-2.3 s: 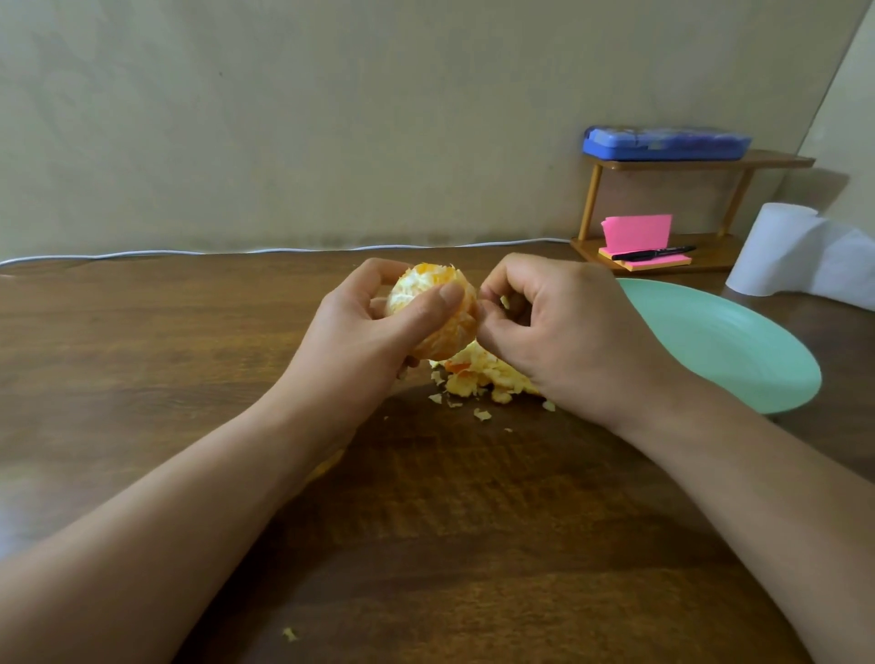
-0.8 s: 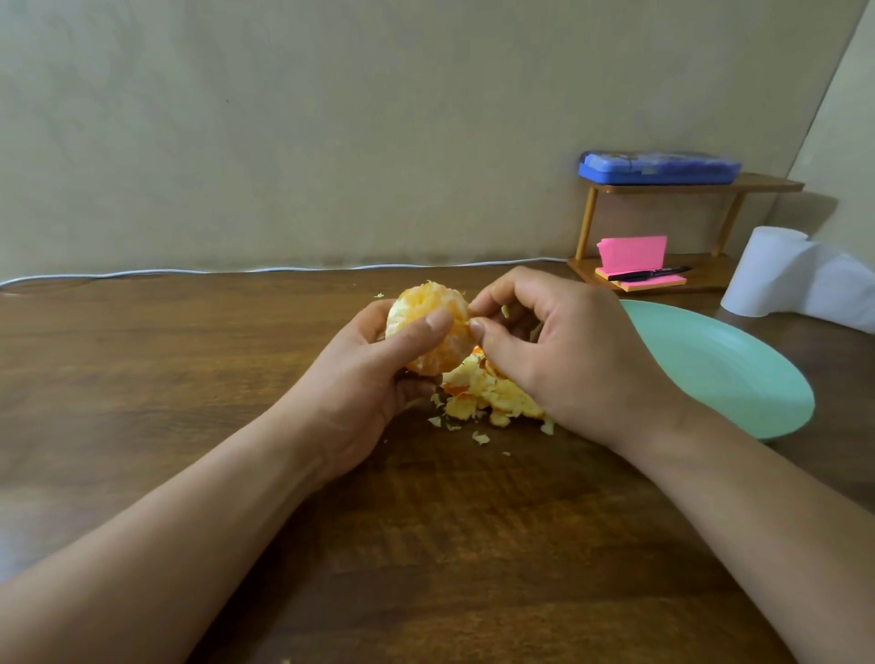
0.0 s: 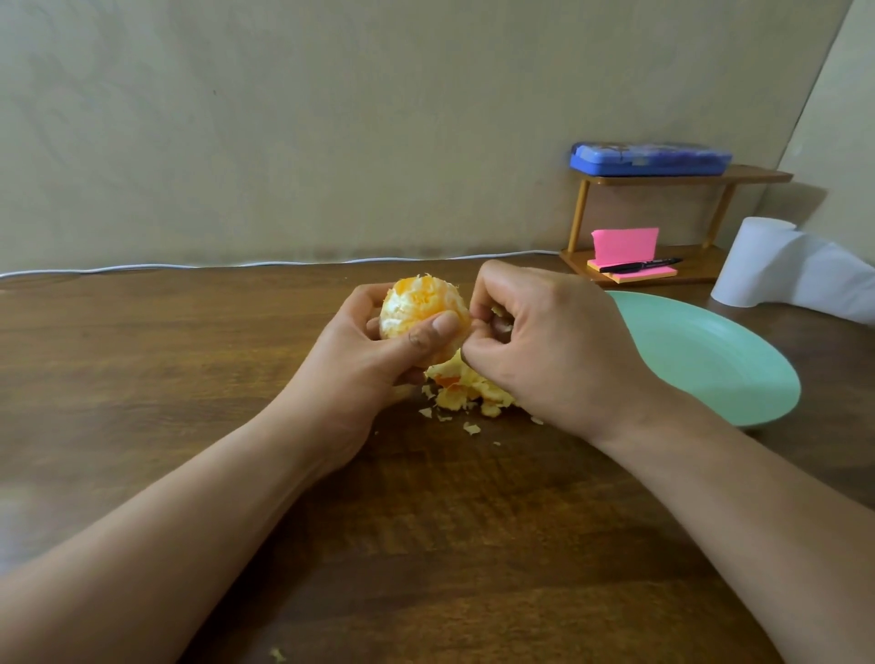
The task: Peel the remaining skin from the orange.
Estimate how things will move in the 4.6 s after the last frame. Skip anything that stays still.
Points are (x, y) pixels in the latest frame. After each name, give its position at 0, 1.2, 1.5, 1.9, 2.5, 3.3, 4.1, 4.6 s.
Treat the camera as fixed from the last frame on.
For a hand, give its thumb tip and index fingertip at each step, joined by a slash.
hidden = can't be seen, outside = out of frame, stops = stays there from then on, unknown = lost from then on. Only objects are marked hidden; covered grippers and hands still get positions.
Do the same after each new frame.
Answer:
left hand: (456, 319)/(421, 295) (460, 343)/(433, 295) (441, 334)/(428, 296) (454, 350)/(433, 296) (452, 346)/(440, 297) (435, 324)/(450, 300) (404, 312)/(442, 308) (427, 321)/(446, 318)
right hand: (474, 325)/(486, 333) (482, 310)/(483, 320) (482, 307)/(471, 303) (471, 316)/(471, 320) (474, 316)/(482, 327) (495, 307)/(497, 314) (491, 298)/(465, 296) (475, 316)/(469, 323)

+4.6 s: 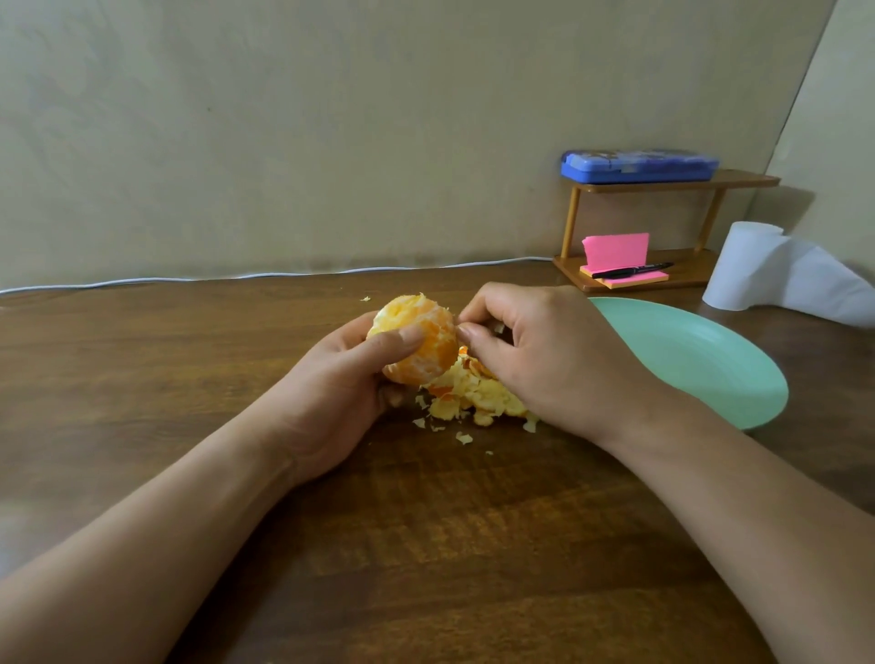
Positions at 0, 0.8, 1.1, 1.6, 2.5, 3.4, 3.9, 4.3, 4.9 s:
left hand: (417, 333)/(437, 329) (393, 328)/(426, 321) (408, 335)/(437, 328) (424, 340)/(432, 324) (422, 346)/(430, 327) (407, 340)/(431, 316) (415, 332)/(435, 331) (416, 322)/(437, 333) (429, 329)/(444, 343)
right hand: (464, 327)/(459, 334) (478, 317)/(464, 328) (470, 320)/(458, 332) (459, 324)/(453, 330) (475, 314)/(457, 329) (478, 309)/(466, 324) (458, 328)/(455, 330) (455, 338)/(448, 329) (460, 354)/(459, 347)

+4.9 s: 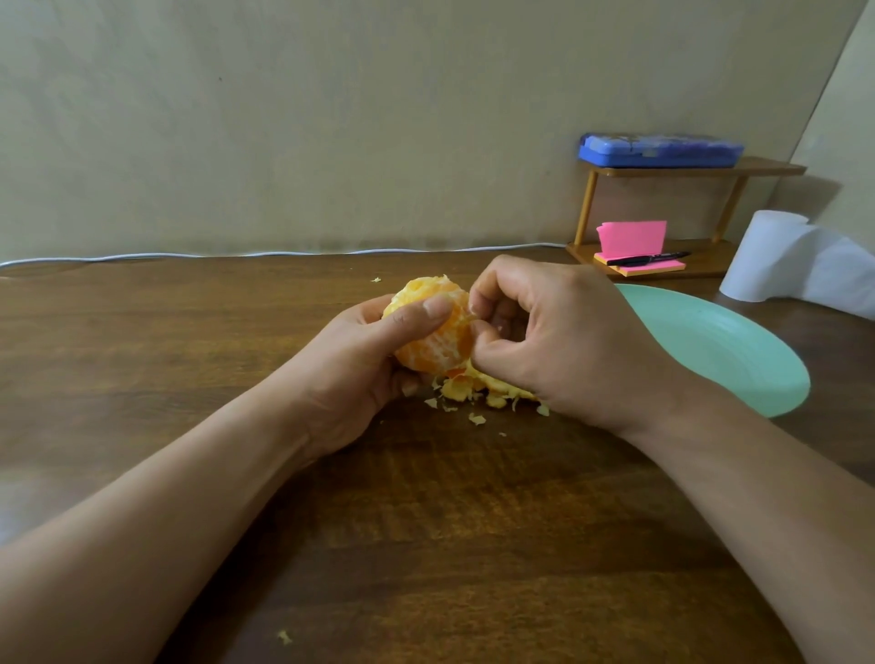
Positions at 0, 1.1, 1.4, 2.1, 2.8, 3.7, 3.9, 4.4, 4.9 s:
peeled orange: (432, 324) (419, 306) (417, 307) (421, 311) (408, 297) (413, 298) (416, 302) (427, 314) (428, 313)
left hand: (448, 306)/(460, 322) (423, 294)/(451, 301) (437, 300)/(434, 294) (442, 311)/(438, 293) (404, 282)/(441, 283) (396, 270)/(434, 289) (408, 280)/(439, 296) (436, 306)/(438, 302) (424, 297)/(447, 306)
right hand: (478, 333)/(477, 325) (481, 295)/(471, 311) (466, 313)/(471, 325) (475, 328)/(479, 341) (486, 303)/(479, 314) (485, 324)/(469, 308) (470, 302)/(468, 310) (470, 323)/(476, 339) (477, 322)/(487, 341)

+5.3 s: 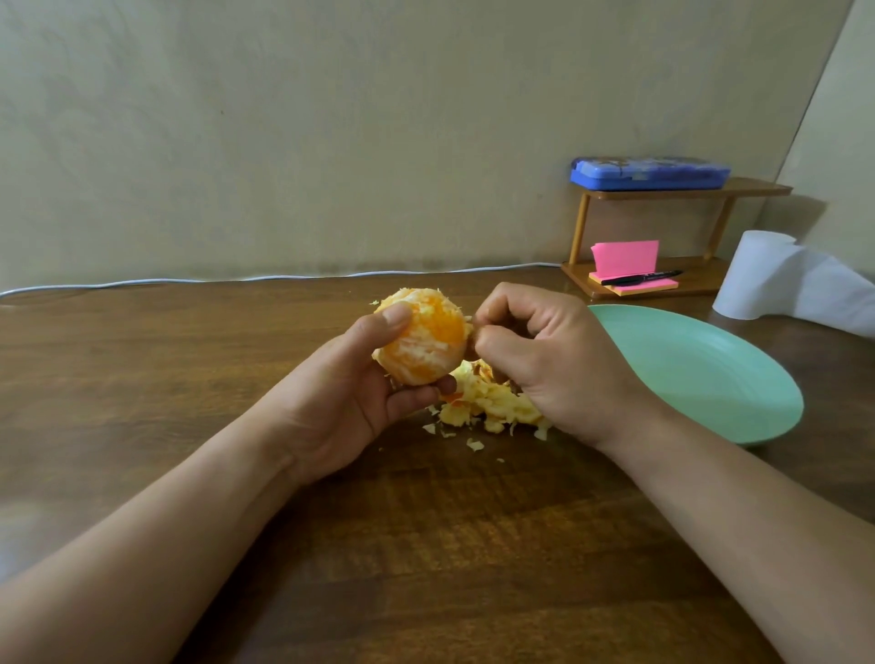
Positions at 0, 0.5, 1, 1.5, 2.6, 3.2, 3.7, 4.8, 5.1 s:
peeled orange: (420, 337) (420, 337) (427, 342) (427, 339) (411, 345) (420, 341) (414, 344) (418, 344) (398, 333)
left hand: (405, 313)/(441, 325) (415, 321)/(439, 331) (426, 328)/(450, 334) (429, 321)/(453, 327) (410, 322)/(440, 332) (436, 342)/(430, 312) (414, 321)/(441, 341) (411, 320)/(443, 338) (378, 293)/(432, 325)
right hand: (477, 338)/(476, 356) (463, 340)/(467, 357) (474, 349)/(484, 365) (474, 345)/(484, 363) (453, 338)/(456, 345) (455, 355)/(469, 360) (468, 350)/(470, 359) (476, 345)/(482, 358) (483, 337)/(460, 341)

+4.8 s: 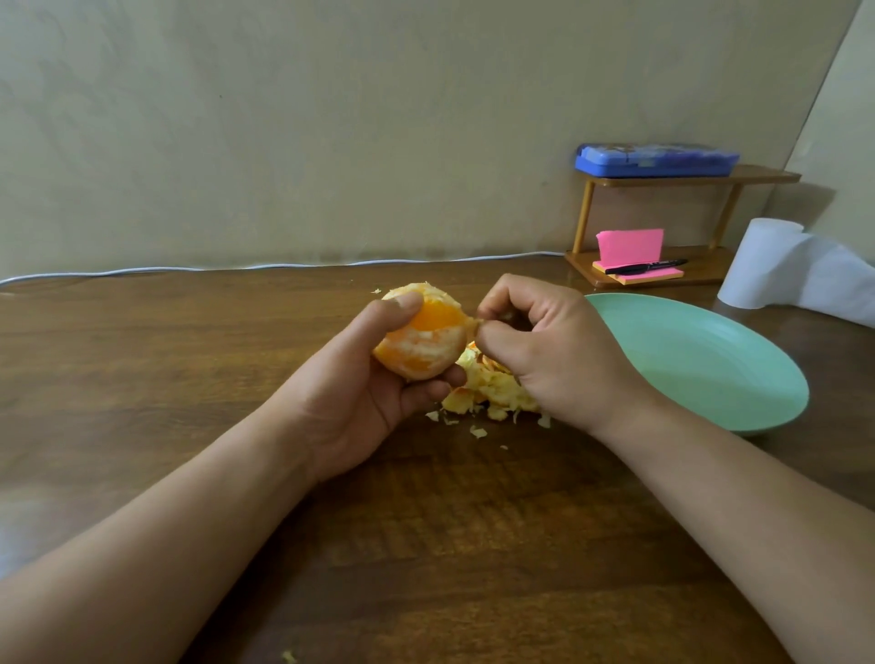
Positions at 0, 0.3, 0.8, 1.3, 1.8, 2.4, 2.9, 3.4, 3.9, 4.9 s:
peeled orange: (421, 331) (401, 320) (413, 324) (408, 330) (410, 331) (414, 323) (419, 320) (412, 317) (401, 317) (425, 327)
left hand: (415, 306)/(446, 325) (381, 280)/(435, 312) (402, 292)/(441, 314) (387, 285)/(445, 330) (397, 296)/(444, 318) (418, 304)/(422, 298) (419, 307)/(421, 291) (417, 304)/(415, 286) (382, 279)/(440, 308) (414, 284)/(459, 315)
right hand: (480, 332)/(486, 345) (487, 325)/(464, 328) (488, 336)/(482, 331) (477, 348)/(496, 369) (473, 337)/(474, 339) (448, 328)/(457, 348) (456, 329)/(460, 348) (456, 326)/(456, 339) (487, 319)/(469, 333) (456, 318)/(466, 316)

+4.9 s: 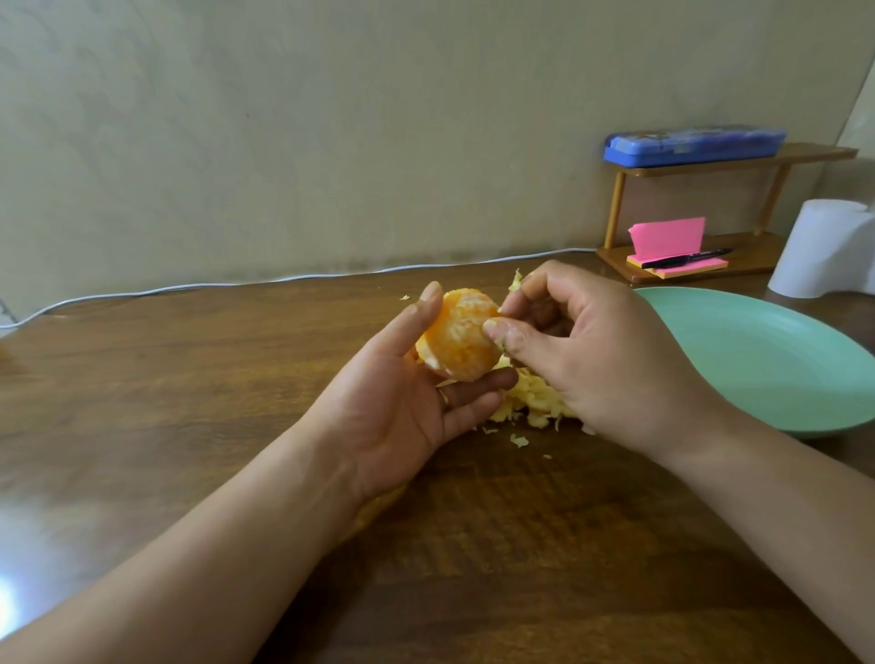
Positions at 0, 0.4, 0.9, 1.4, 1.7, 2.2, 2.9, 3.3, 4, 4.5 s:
left hand: (447, 290)/(494, 319) (456, 294)/(484, 315) (438, 282)/(489, 317) (411, 279)/(512, 332) (444, 284)/(506, 314) (427, 266)/(492, 312) (451, 295)/(484, 321) (447, 294)/(483, 322) (476, 303)/(474, 316) (456, 300)/(491, 341)
right hand: (493, 324)/(503, 321) (486, 331)/(497, 333) (509, 324)/(508, 335) (465, 379)/(460, 286) (474, 342)/(483, 286) (491, 326)/(493, 307) (504, 331)/(504, 333) (514, 330)/(506, 333) (505, 351)/(524, 364) (516, 344)/(521, 356)

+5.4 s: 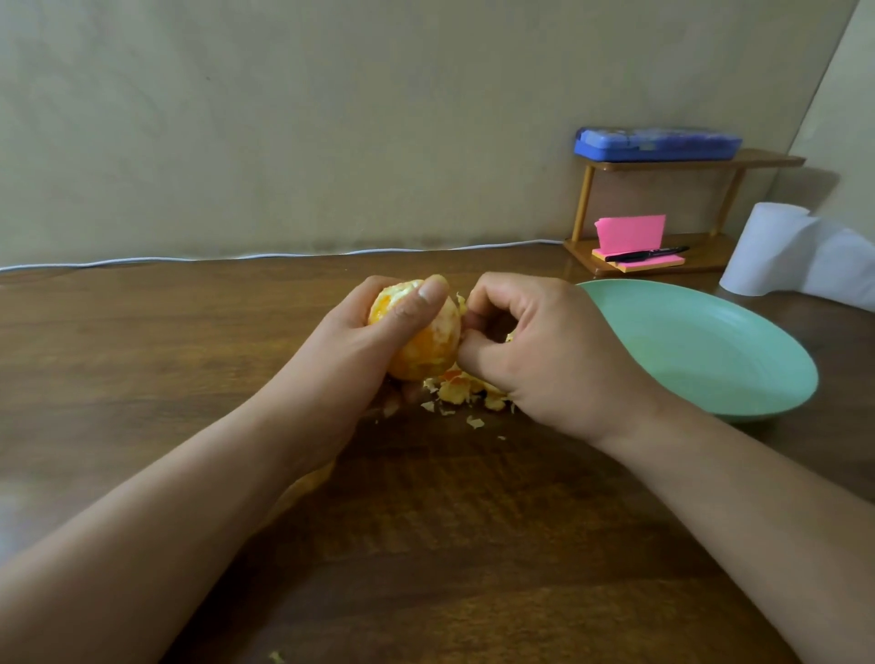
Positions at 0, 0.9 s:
left hand: (443, 278)/(442, 302) (412, 270)/(444, 329)
right hand: (452, 340)/(473, 350) (471, 322)/(474, 329)

